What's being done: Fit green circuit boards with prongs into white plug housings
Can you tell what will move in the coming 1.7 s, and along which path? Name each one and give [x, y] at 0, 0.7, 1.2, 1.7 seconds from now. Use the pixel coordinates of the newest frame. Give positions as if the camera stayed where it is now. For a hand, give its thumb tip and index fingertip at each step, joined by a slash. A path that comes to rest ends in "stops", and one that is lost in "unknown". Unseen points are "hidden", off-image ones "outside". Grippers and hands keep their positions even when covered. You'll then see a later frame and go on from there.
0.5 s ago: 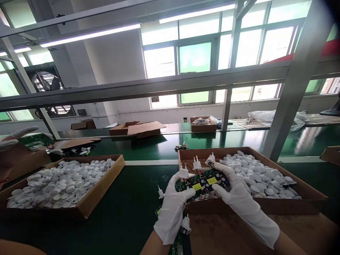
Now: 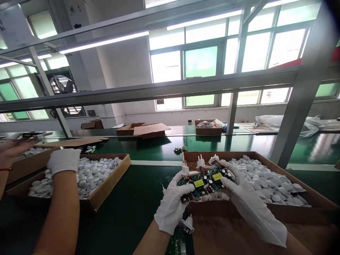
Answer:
green circuit boards with white prongs: [195, 184] [125, 189] [138, 183] [140, 190]
green circuit board with white prongs: [219, 177] [156, 175] [146, 170] [142, 173]
left hand: [193, 184]/[185, 170] [124, 191]/[122, 186] [137, 184]/[134, 177] [139, 184]/[137, 180]
right hand: [219, 174]/[219, 161] [152, 172]/[152, 167] [147, 170]/[149, 171] [137, 178]/[141, 177]

